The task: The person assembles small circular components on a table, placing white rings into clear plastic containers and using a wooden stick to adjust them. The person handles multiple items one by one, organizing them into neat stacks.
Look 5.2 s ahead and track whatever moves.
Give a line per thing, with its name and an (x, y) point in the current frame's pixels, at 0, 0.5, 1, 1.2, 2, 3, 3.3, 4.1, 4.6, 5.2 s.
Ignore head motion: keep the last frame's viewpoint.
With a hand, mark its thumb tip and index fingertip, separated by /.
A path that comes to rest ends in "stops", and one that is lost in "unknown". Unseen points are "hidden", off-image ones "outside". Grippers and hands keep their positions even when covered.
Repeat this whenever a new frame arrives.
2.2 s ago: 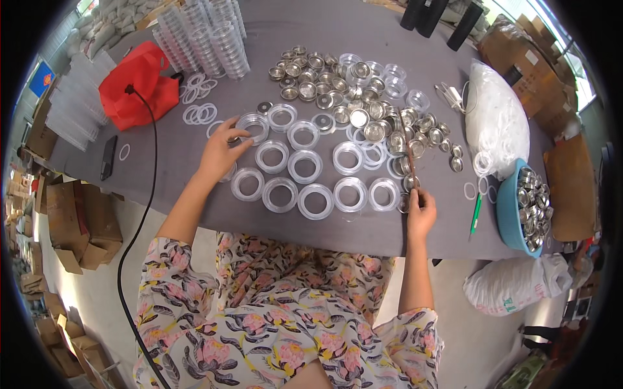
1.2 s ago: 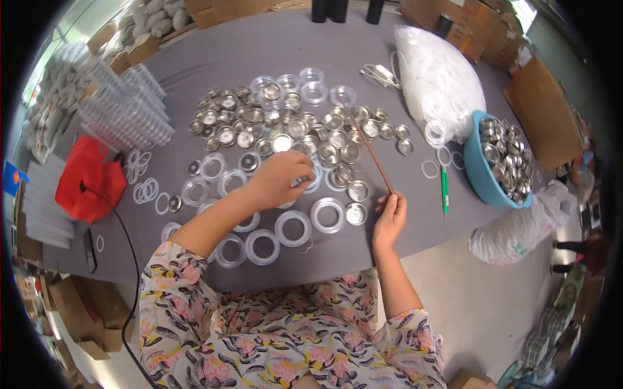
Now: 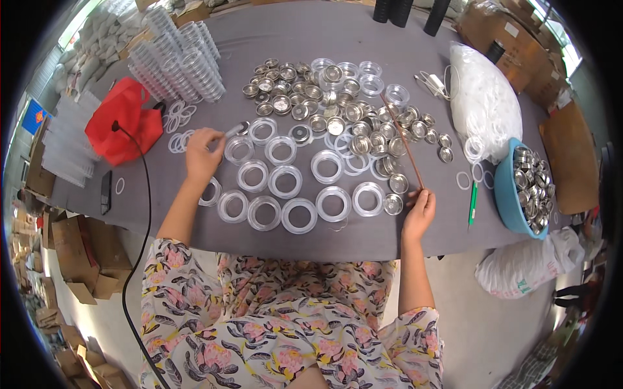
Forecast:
wooden stick: (403, 143) (412, 144) (392, 133) (388, 128) (443, 111) (427, 149) (281, 181) (388, 147) (431, 167) (412, 170)
clear plastic container: (396, 95) (396, 95) (396, 95) (396, 95) (393, 97) (248, 253) (279, 256) (303, 233) stops
clear plastic container: (371, 86) (371, 86) (371, 86) (371, 86) (369, 84) (222, 227) (252, 231) (272, 214) stops
clear plastic container: (264, 213) (264, 213) (264, 213) (264, 213) (264, 213) (264, 213) (267, 207) (276, 180) stops
clear plastic container: (299, 216) (299, 216) (299, 216) (299, 216) (299, 216) (299, 216) (300, 215) (306, 191) stops
clear plastic container: (253, 175) (253, 175) (253, 175) (253, 175) (253, 175) (253, 175) (254, 176) (254, 159) stops
clear plastic container: (285, 181) (285, 181) (285, 181) (285, 181) (285, 181) (285, 181) (288, 179) (299, 157) stops
thin white ring: (232, 132) (236, 147) (238, 151) (237, 151) hidden (234, 147) stops
left hand: (224, 140)/(222, 137) (230, 159)/(234, 156) (239, 156)/(236, 154) (238, 155)/(233, 152) (387, 99)/(370, 81) (240, 249)/(223, 235) (272, 251)/(263, 236) (297, 225)/(285, 214) (245, 197)/(238, 191) (193, 163)/(189, 156)
right hand: (426, 191)/(417, 191) (430, 194)/(419, 192) (406, 187)/(401, 177) (406, 179)/(398, 170) (449, 163)/(442, 156) (416, 188)/(413, 179) (311, 248)/(305, 241) (371, 229)/(366, 224) (413, 235)/(410, 226) (405, 232)/(402, 227)

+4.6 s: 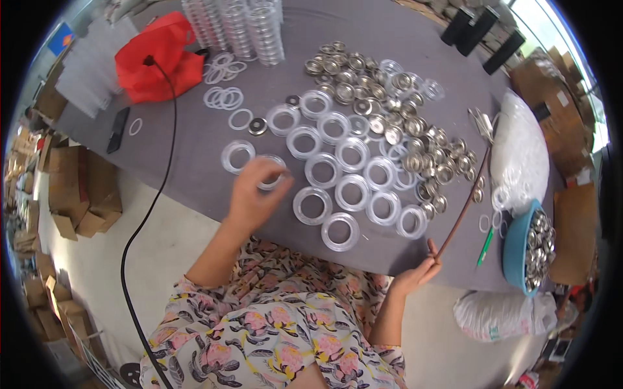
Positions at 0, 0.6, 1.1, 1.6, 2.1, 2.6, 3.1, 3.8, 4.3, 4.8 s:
wooden stick: (466, 202) (450, 200) (446, 196) (444, 195) (441, 196) (429, 191) (423, 190) (425, 189) (434, 189) (429, 196)
thin white ring: (240, 119) (240, 116) (312, 204) (315, 206) (317, 211) (312, 206) stops
thin white ring: hidden hidden hidden hidden hidden (393, 154) (390, 148) (348, 222) (337, 230) (338, 233)
left hand: (286, 181)/(281, 171) (228, 124)/(227, 116) (295, 215)/(305, 211) (297, 212)/(305, 207) (315, 213)/(328, 209) (388, 153)/(390, 153) (374, 145)/(383, 145) (324, 229)/(339, 226) (311, 238)/(328, 240) (386, 122)/(399, 93)
right hand: (432, 260)/(431, 250) (427, 255)/(424, 249) (426, 256)/(422, 250) (427, 255)/(422, 250) (424, 255)/(420, 249) (418, 254)/(414, 249) (416, 253)/(413, 248) (417, 253)/(415, 246) (422, 253)/(418, 245) (419, 258)/(414, 255)

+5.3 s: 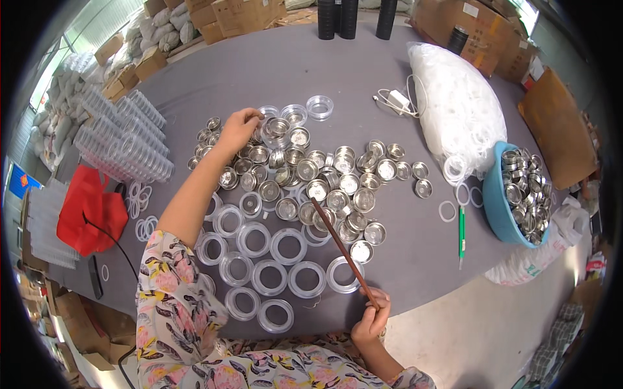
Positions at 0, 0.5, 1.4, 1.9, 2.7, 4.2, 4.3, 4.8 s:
wooden stick: (345, 253) (343, 254) (345, 244) (363, 233) (374, 228) (403, 226) (401, 228) (404, 220)
clear plastic container: (275, 128) (269, 129) (250, 113) (185, 152) (166, 270) stops
bunch of clear plastic containers: (282, 119) (282, 119) (282, 119) (282, 119) (282, 119) (209, 133) (165, 177) (140, 271)
left hand: (260, 119)/(261, 116) (260, 127)/(263, 123) (240, 106)/(252, 112) (161, 150)/(188, 137) (166, 230)/(158, 219) (205, 144)/(206, 130) (166, 187)/(167, 169) (145, 277)/(142, 264)
right hand: (371, 305)/(368, 303) (369, 305)/(367, 302) (370, 303)/(368, 300) (376, 299)/(373, 295) (382, 293)/(378, 285) (404, 294)/(402, 285) (405, 291)/(403, 282) (409, 284)/(406, 275)

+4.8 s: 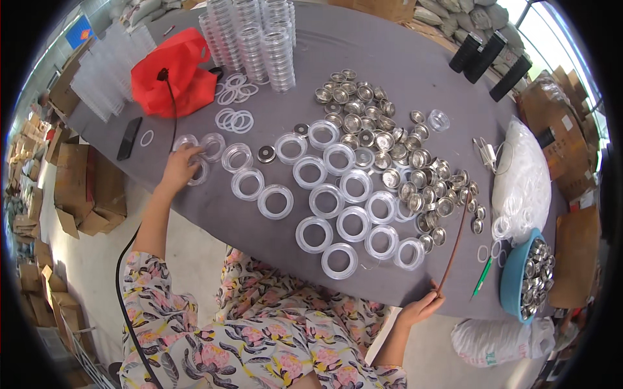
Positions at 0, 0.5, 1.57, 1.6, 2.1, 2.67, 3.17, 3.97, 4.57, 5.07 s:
wooden stick: (457, 241) (454, 236) (429, 250) (429, 251) (449, 246) (451, 241) (456, 243) (453, 242) (453, 241) (452, 234)
bunch of clear plastic containers: (198, 155) (242, 143) stops
clear plastic container: (438, 121) (438, 121) (430, 120) (429, 120) (270, 176) (275, 225) stops
left hand: (196, 164)/(201, 150) (233, 156)/(250, 136) (427, 138)/(430, 133) (427, 136)/(430, 132) (254, 202)/(256, 181) (270, 247)/(276, 238) (234, 166)/(232, 152) (220, 150)/(218, 145) (221, 174)/(225, 168) (224, 128)/(220, 121)
right hand: (434, 293)/(434, 287) (435, 291)/(433, 285) (422, 300)/(421, 296) (422, 299)/(421, 296) (430, 296)/(431, 288) (435, 288)/(434, 281) (441, 288)/(444, 282) (443, 290)/(444, 284) (442, 289)/(443, 283) (446, 285)/(448, 280)

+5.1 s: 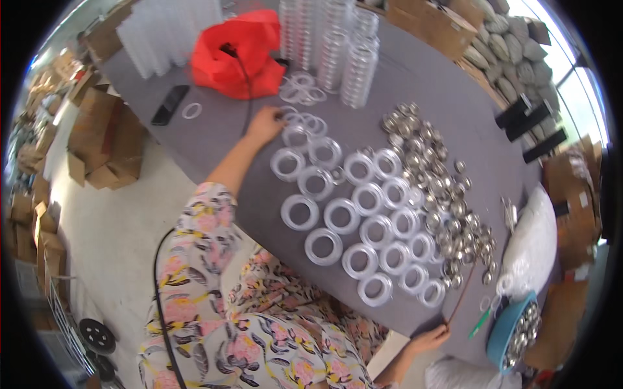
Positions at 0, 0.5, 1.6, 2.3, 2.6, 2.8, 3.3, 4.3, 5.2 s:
wooden stick: (463, 287) hidden (458, 293) (458, 292) (458, 292) (458, 290) (459, 289) (443, 321) (457, 342)
thin white ring: (289, 117) (310, 115) (326, 150) (324, 150) (324, 150) (324, 150) hidden hidden hidden
thin white ring: hidden hidden (299, 117) (290, 117) (304, 94) (328, 127) (298, 160) (295, 163) hidden
left hand: (289, 124)/(287, 116) (307, 118)/(302, 116) (326, 152)/(330, 150) (280, 114)/(278, 108) (300, 94)/(299, 91) (318, 123)/(315, 121) (306, 168)/(303, 162) (284, 189)/(285, 178) (313, 241)/(314, 221)
right hand: (445, 329)/(448, 326) (440, 313)/(445, 309) (437, 331)/(438, 325) (436, 332)/(437, 328) (435, 331)/(436, 327) (435, 331)/(437, 326) (436, 331)/(438, 325) (457, 368)/(463, 356) (471, 343)/(470, 335)

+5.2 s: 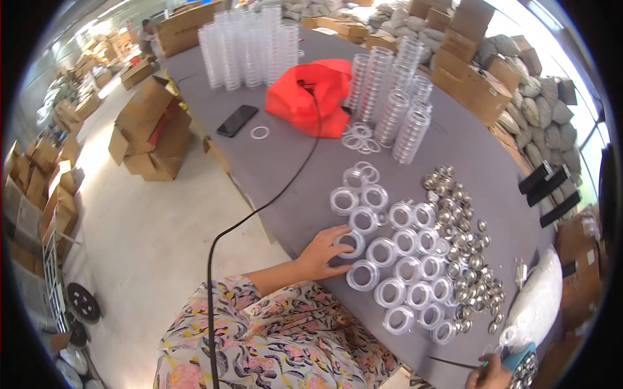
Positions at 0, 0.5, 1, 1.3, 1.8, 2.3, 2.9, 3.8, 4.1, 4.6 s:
wooden stick: (467, 366) (458, 361) (452, 378) (406, 363) (420, 362) (414, 365) (411, 373) (424, 312) (432, 308) (441, 319)
clear plastic container: (363, 275) (363, 274) (360, 274) (370, 285) stops
thin white ring: (364, 171) (364, 171) (364, 171) (364, 171) (364, 171) (358, 168) (370, 274) (367, 290) stops
left hand: (349, 271)/(354, 253) (355, 305)/(367, 294) (352, 290)/(357, 283) (358, 297)/(365, 289) (398, 218)/(405, 204) (359, 166)/(355, 161) (351, 283)/(361, 280) (355, 309)/(369, 284) (364, 324)/(377, 305) (366, 320)/(370, 311)
right hand: (479, 367)/(479, 359) (456, 350)/(454, 361) (464, 370)/(436, 369) (416, 353)/(398, 342) (421, 356)/(429, 352) (417, 358)/(425, 354) (424, 360)/(430, 354) (435, 295)/(409, 315) (434, 291)/(411, 307) (447, 306)/(431, 314)

